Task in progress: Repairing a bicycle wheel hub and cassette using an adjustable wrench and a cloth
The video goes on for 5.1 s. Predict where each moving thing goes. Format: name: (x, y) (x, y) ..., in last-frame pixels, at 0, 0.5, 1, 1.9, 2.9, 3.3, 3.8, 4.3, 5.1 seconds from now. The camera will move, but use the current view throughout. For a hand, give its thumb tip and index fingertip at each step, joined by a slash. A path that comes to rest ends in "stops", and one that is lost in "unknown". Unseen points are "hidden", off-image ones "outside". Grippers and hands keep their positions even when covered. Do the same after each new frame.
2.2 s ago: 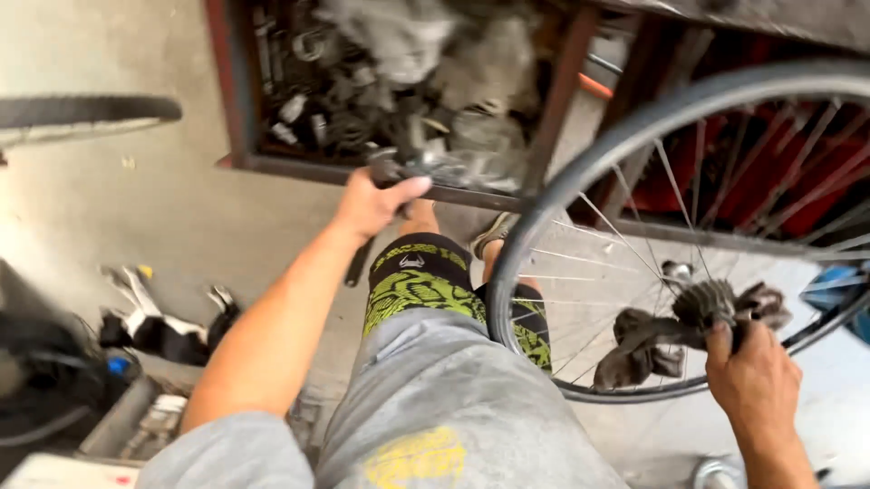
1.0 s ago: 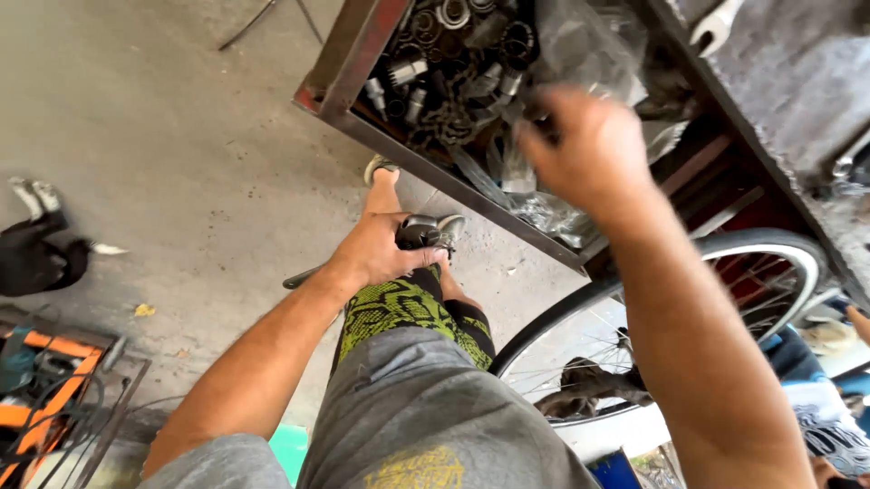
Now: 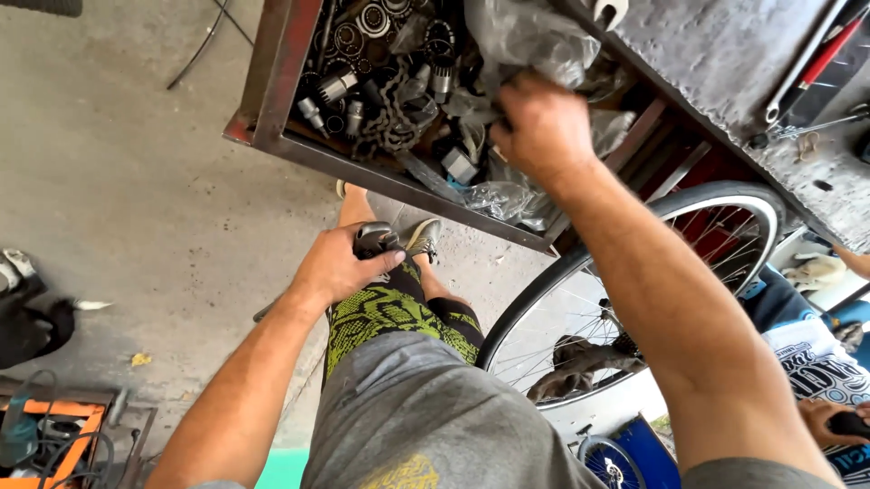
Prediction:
bicycle wheel with cassette: (625, 299) (625, 299) (625, 299) (625, 299) (670, 300) (663, 295) stops
adjustable wrench: (351, 255) (359, 256) (352, 260) (333, 275) (557, 293) (547, 285) (544, 282) (547, 280) (549, 276)
dirty brown cloth: (578, 367) (578, 367) (578, 367) (578, 367) (644, 352) (641, 344) stops
splined freewheel remover socket: (442, 82) (442, 82) (437, 73) (428, 57) (647, 369) (651, 355) (647, 354) stops
whitish plastic bag: (533, 38) (558, 46) (516, 30) stops
brownish plastic bag: (598, 129) (545, 109) (711, 273) stops
left hand: (401, 256)/(387, 246) (410, 259)/(399, 246) (404, 259)/(398, 240) (378, 270)/(367, 267) (564, 325)/(544, 313) (551, 315)/(535, 306) (547, 312)/(533, 303) stops
right hand: (498, 116)/(507, 104) (561, 92)/(558, 67) (447, 113)/(441, 66) (431, 35)/outside (641, 374)/(654, 370) (647, 357)/(658, 353) (644, 353)/(649, 356) (641, 347)/(648, 369) (637, 350)/(647, 351)

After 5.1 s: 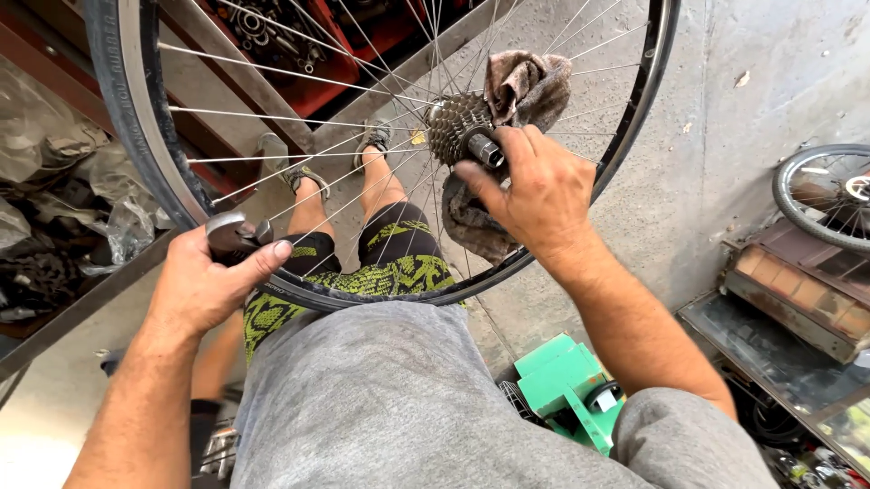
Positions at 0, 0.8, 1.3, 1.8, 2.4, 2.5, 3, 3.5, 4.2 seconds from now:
bicycle wheel with cassette: (391, 84) (485, 124) (526, 130) (514, 103) (511, 112) (487, 108) (433, 110) (434, 103) (327, 287)
adjustable wrench: (231, 238) (331, 228) (497, 221) (504, 348) (317, 184) (277, 195) (252, 203) (261, 200) (190, 267)
dirty brown cloth: (514, 115) (553, 127) (576, 146) (564, 133) (579, 129) (569, 122) (524, 122) (524, 130) (479, 273)
splined freewheel remover socket: (485, 149) (483, 145) (475, 148) (461, 128) (486, 140) (484, 142) (485, 146) (472, 138) (357, 170)
left hand: (287, 252)/(258, 262) (341, 278)/(333, 270) (463, 254)/(451, 239) (497, 320)/(501, 297) (325, 231)/(301, 255) (289, 242)/(278, 266) (259, 243)/(255, 274) (270, 240)/(269, 267) (227, 301)/(232, 290)
right hand: (459, 164)/(498, 137) (461, 150)/(479, 119) (470, 146)/(478, 114) (437, 143)/(461, 110) (463, 163)/(503, 107) (468, 164)/(499, 113) (464, 149)/(499, 143) (462, 157)/(496, 148) (348, 199)/(363, 162)

